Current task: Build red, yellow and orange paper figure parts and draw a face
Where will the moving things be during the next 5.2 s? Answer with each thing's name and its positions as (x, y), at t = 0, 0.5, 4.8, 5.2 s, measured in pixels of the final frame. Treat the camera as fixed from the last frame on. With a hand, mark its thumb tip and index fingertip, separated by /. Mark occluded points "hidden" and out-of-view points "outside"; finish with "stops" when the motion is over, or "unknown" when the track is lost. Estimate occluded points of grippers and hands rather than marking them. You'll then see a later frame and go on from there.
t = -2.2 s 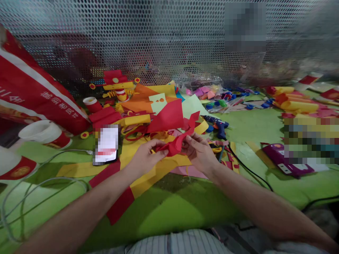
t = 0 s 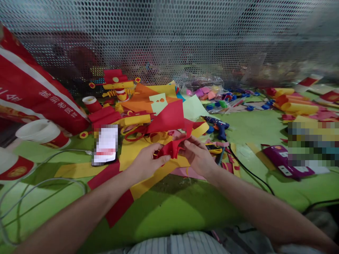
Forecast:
red paper scrap: (174, 147) (165, 142) hidden hidden
large orange paper sheet: (141, 99) (141, 99) (159, 151) (166, 167)
right hand: (184, 143)/(180, 138) (169, 166)/(161, 145) (193, 167)/(222, 145) (191, 197)/(179, 197)

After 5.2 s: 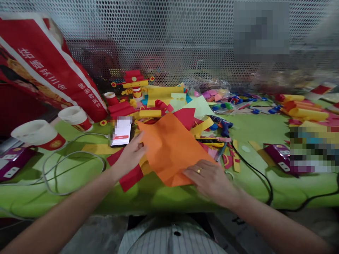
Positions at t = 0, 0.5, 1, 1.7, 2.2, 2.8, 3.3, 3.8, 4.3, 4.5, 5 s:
large orange paper sheet: (172, 149) (168, 142) (169, 147) (170, 144) stops
left hand: (148, 147)/(145, 133) (169, 178)/(167, 157) (161, 186)/(160, 190) (161, 175)/(152, 185) (161, 176)/(152, 185) (160, 179)/(152, 185) (159, 176)/(158, 175) (172, 189)/(179, 186) (173, 192)/(179, 184) (171, 193)/(177, 183) (174, 183)/(177, 174)
right hand: (191, 172)/(181, 174) (169, 177)/(163, 169) (203, 173)/(201, 176) (197, 166)/(206, 173) (196, 165)/(205, 172) (195, 166)/(204, 171) (195, 166)/(204, 171) (195, 166)/(199, 163) (192, 182)/(182, 179) (192, 183)/(183, 181) (189, 175)/(187, 170)

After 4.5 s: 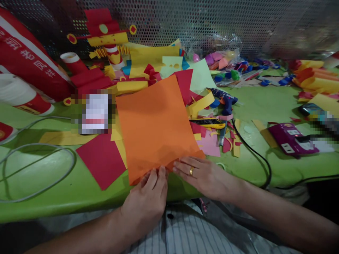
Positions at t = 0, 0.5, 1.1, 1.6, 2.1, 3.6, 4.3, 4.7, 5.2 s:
large orange paper sheet: (157, 128) (154, 129) (158, 117) (159, 116) (159, 115) (159, 114) (160, 113) (158, 109) (157, 108)
left hand: (157, 190)/(166, 175) (161, 178)/(165, 166) (154, 168)/(152, 171) (148, 159)/(141, 166) (147, 159)/(140, 166) (149, 157)/(153, 151) (163, 163)/(162, 157) (156, 151)/(153, 154) (157, 145)/(150, 147)
right hand: (183, 176)/(173, 172) (180, 166)/(177, 160) (185, 158)/(183, 159) (185, 151)/(190, 157) (184, 151)/(190, 156) (185, 150)/(188, 146) (185, 154)/(178, 152) (179, 146)/(178, 146) (179, 140)/(179, 141)

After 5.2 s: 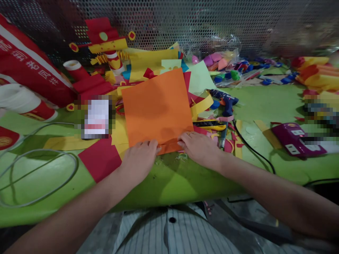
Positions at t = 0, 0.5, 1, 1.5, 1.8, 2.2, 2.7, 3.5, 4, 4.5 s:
large orange paper sheet: (157, 111) (157, 112) (159, 115) (159, 115) (158, 115) (159, 115) (158, 117) (154, 115) (142, 114) (136, 116)
black and yellow utility knife: (209, 125) (209, 125) (209, 125) (209, 125) (209, 125) (209, 125) (209, 125) (209, 125) (200, 121) (213, 113)
left hand: (157, 148)/(151, 150) (158, 149)/(157, 147) (166, 164)/(166, 150) (150, 168)/(149, 154) (150, 167)/(147, 156) (149, 166)/(147, 156) (145, 165)/(146, 157) (167, 157)/(161, 158) (162, 151)/(166, 143) (159, 153)/(162, 149)
right hand: (180, 142)/(180, 144) (180, 142)/(180, 143) (167, 174)/(165, 150) (182, 168)/(179, 148) (186, 164)/(186, 147) (163, 173)/(160, 152) (194, 155)/(184, 148) (188, 143)/(180, 144) (204, 122)/(199, 120) (226, 118)/(219, 113)

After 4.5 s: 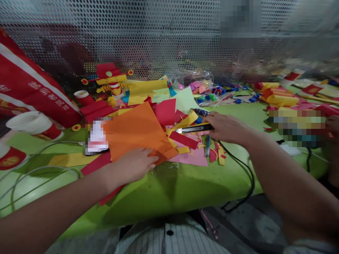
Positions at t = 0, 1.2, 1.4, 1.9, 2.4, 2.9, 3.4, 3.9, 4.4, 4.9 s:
black and yellow utility knife: (198, 128) (180, 126) (189, 127) (181, 137) (195, 129) (194, 127) (192, 139) (186, 144) (186, 150) (186, 151)
left hand: (155, 164)/(158, 161) (162, 162)/(168, 155) (162, 162)/(168, 155) (161, 161)/(171, 148) (161, 161)/(164, 143) (162, 161)/(168, 148) (162, 162)/(168, 155) stops
right hand: (208, 132)/(202, 128) (183, 133)/(179, 129) (184, 136)/(181, 129) (175, 147)/(168, 136) (188, 139)/(184, 131) (185, 131)/(184, 123) (193, 147)/(190, 141) (189, 147)/(182, 139) (188, 151)/(180, 148) (189, 152)/(180, 149)

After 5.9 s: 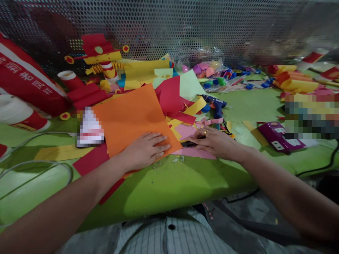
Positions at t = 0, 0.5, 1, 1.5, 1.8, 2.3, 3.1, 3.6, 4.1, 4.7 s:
large orange paper sheet: (133, 121) (133, 121) (133, 122) (134, 122) (143, 140) (145, 139) (147, 142) (146, 140) (146, 140) (146, 145)
black and yellow utility knife: (191, 143) (191, 144) (190, 144) (192, 146) (206, 161) (205, 164) (204, 169) (199, 171) (199, 175) (199, 175)
left hand: (163, 154)/(169, 148) (164, 154)/(169, 148) (164, 154)/(169, 148) (166, 156)/(171, 150) (176, 175)/(184, 166) (176, 177)/(183, 167) (176, 175)/(182, 166) (176, 175)/(181, 166) (176, 176)/(181, 165) (173, 179)/(177, 174)
right hand: (195, 145)/(185, 141) (194, 146)/(184, 141) (191, 147)/(181, 142) (195, 148)/(186, 144) (209, 163)/(196, 158) (210, 166)/(196, 160) (207, 172)/(196, 164) (204, 174)/(194, 167) (201, 178)/(198, 177) (201, 178)/(200, 176)

